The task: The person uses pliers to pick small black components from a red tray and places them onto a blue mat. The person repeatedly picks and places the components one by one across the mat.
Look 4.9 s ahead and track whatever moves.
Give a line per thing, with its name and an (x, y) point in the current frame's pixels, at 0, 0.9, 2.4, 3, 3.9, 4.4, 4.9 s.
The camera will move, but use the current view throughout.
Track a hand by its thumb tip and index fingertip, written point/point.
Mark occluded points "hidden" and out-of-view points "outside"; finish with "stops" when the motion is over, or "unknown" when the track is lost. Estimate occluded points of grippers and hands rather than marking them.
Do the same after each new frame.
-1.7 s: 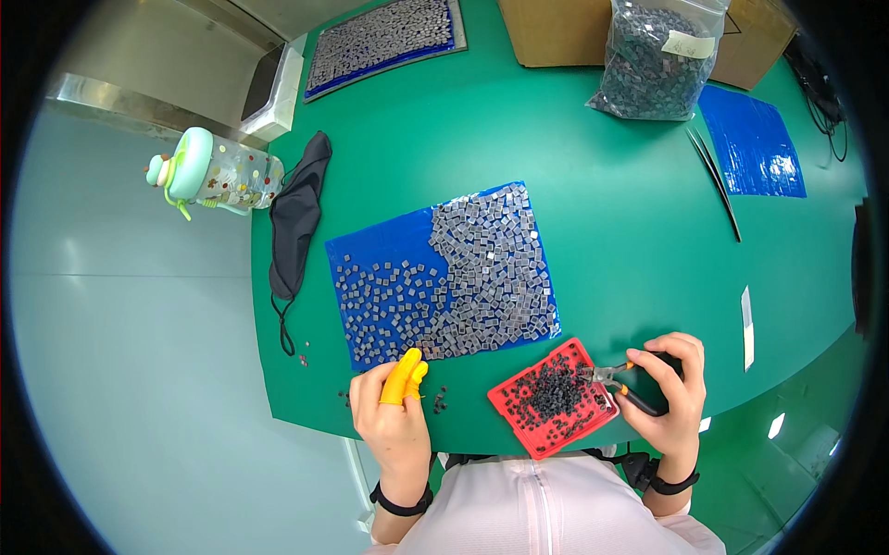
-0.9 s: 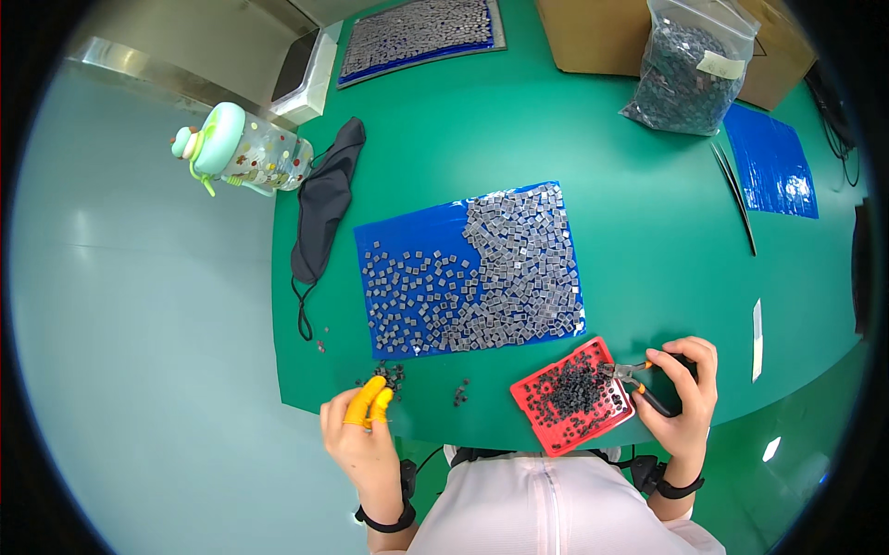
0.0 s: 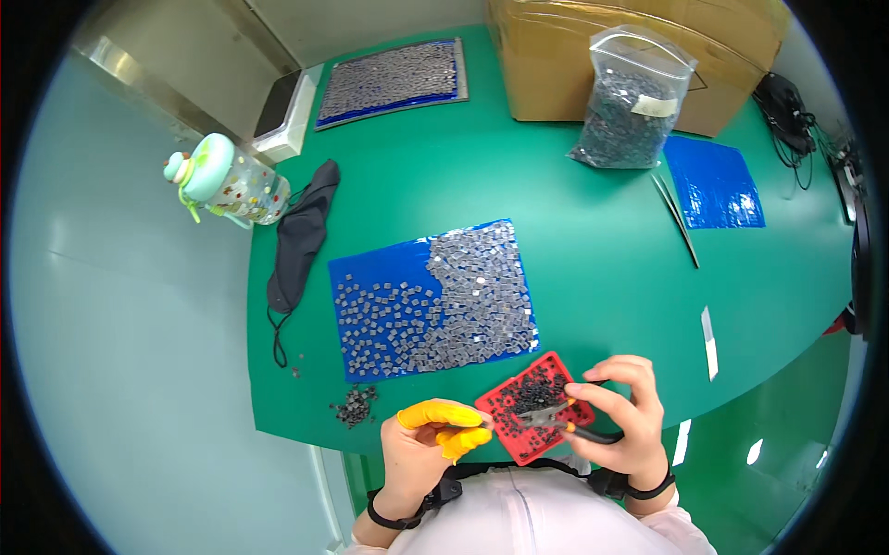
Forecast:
pliers with black and orange handles: (564, 416) (570, 433) (587, 418) (594, 402) (598, 394) stops
small black component: (488, 425) (521, 434) (487, 438) hidden hidden hidden hidden
left hand: (483, 436)/(472, 417) (505, 439)/(501, 397) (473, 434)/(484, 419) (394, 353)/(396, 336) (398, 350)/(402, 329) (390, 353)/(397, 331) (389, 357)/(398, 334)
right hand: (566, 431)/(571, 391) (568, 444)/(578, 406) (585, 432)/(595, 396) (598, 418)/(605, 380) (600, 413)/(609, 372) stops

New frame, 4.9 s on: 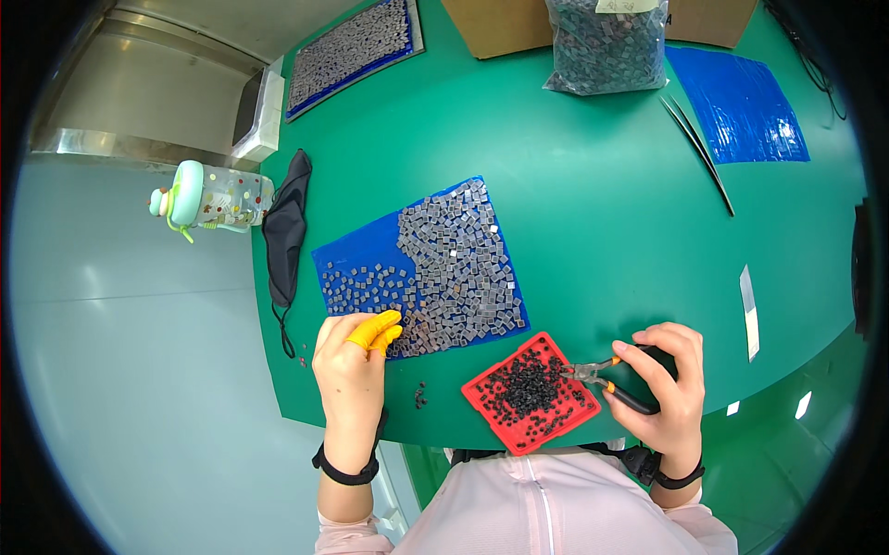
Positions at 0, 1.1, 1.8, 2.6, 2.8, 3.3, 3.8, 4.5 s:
pliers with black and orange handles: (607, 375) hidden (610, 367) (617, 359) (617, 357) (606, 384) (546, 430) (551, 437)
left hand: (380, 339)/(384, 316) (373, 349)/(383, 326) (354, 398)/(349, 364) (389, 405)/(376, 387) (394, 401)/(385, 388) (436, 411)/(429, 390) (480, 433)/(469, 392) (489, 441)/(483, 415)

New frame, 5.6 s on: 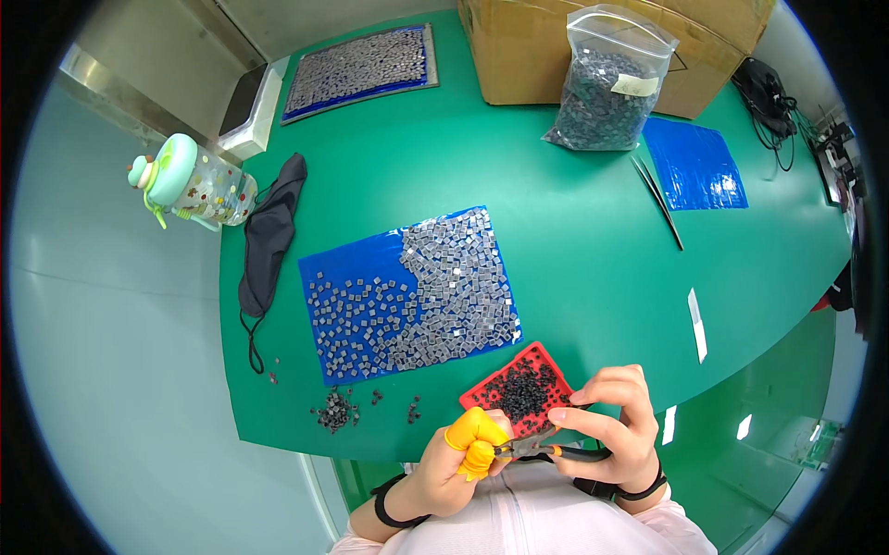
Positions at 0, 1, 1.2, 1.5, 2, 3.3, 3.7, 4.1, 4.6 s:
pliers with black and orange handles: (550, 441) (572, 409) (571, 396) (584, 388) (579, 389) hidden hidden (577, 386) hidden
left hand: (500, 457)/(503, 444) (484, 435)/(481, 420) (398, 390)/(391, 372) (369, 350)/(363, 333) (367, 348)/(369, 329) (372, 358)/(370, 337) (378, 365)/(377, 344) (379, 365)/(379, 344) (383, 347)/(377, 331)
right hand: (550, 453)/(550, 415) (575, 424)/(580, 386) (583, 411)/(581, 374) (584, 406)/(591, 367) (584, 406)/(591, 367) unknown

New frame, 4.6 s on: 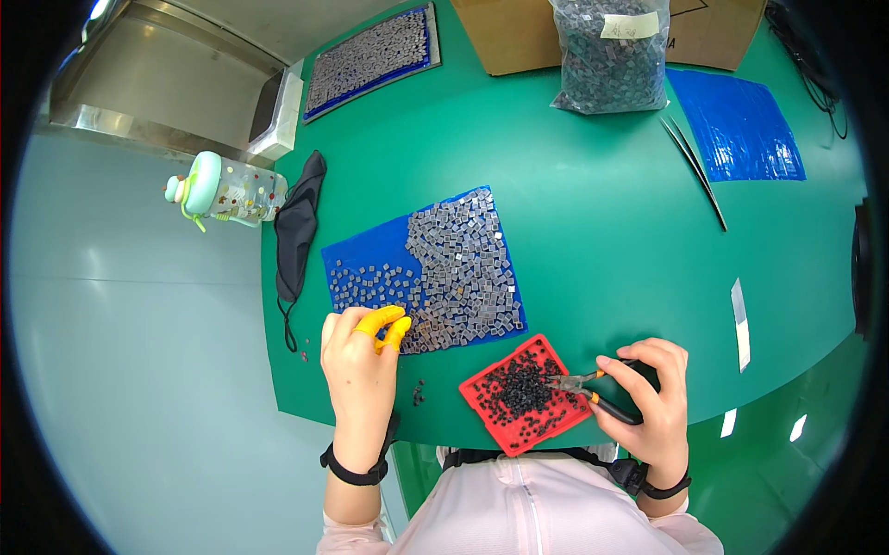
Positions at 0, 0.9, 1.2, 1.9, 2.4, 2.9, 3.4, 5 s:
left hand: (397, 331)/(390, 315) (385, 332)/(377, 318) (380, 333)/(372, 321) (375, 325)/(369, 303) (385, 331)/(378, 298) (389, 330)/(382, 297) (386, 328)/(374, 300) (379, 329)/(373, 307)

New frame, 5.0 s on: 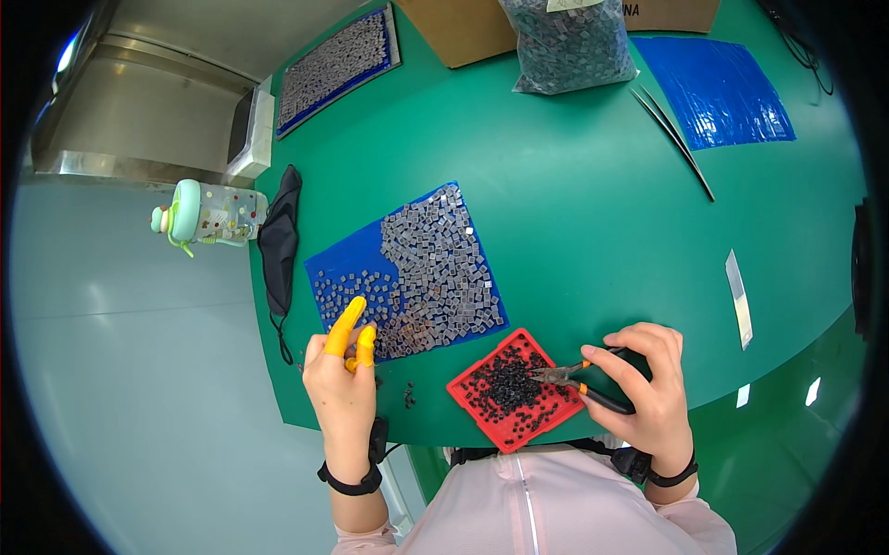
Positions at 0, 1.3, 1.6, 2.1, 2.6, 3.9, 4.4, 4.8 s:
pliers with black and orange handles: (579, 377) (586, 367) (595, 363) (530, 429) (519, 426) (529, 432) stops
small black component: hidden hidden hidden (446, 419) (469, 417) (474, 423) (472, 430) (464, 429)
left hand: (365, 336)/(356, 314) (378, 403)/(371, 387) (380, 403)/(367, 388) (444, 424)/(432, 399) (460, 424)/(449, 384) (474, 429)/(461, 407) (474, 433)/(468, 423) (449, 425)/(472, 407)
right hand: (593, 394)/(591, 355) (601, 388)/(597, 347) (604, 384)/(603, 345) (542, 442)/(529, 404) (525, 441)/(521, 403) (538, 439)/(529, 410) stops

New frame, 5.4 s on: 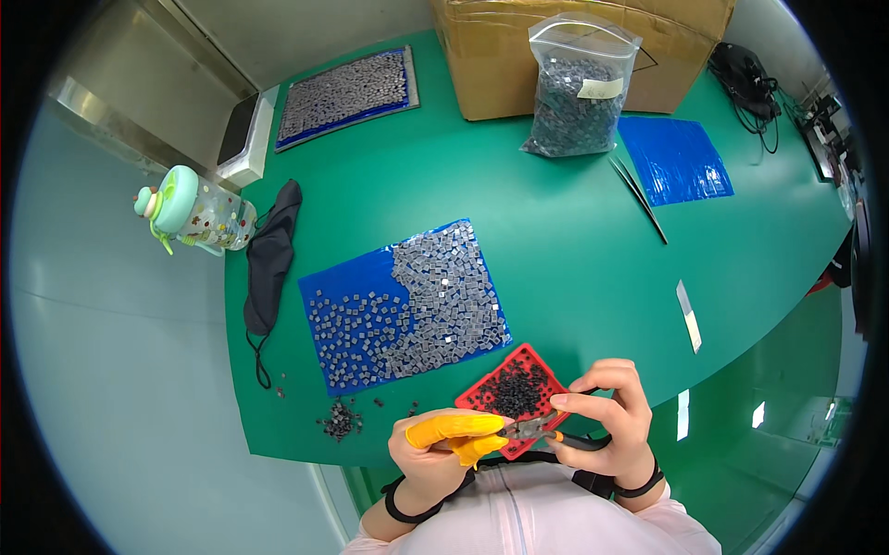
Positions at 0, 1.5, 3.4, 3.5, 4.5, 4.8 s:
pliers with black and orange handles: (550, 426) (573, 393) (577, 388) (577, 388) (577, 384) (577, 380)
left hand: (502, 435)/(490, 412) (360, 367)/(351, 353) (363, 370)/(370, 334) (364, 370)/(370, 335) (363, 421)/(360, 401) (359, 417)/(358, 400)
right hand: (548, 439)/(554, 401) (581, 408)/(578, 369) (583, 407)/(586, 365) unknown

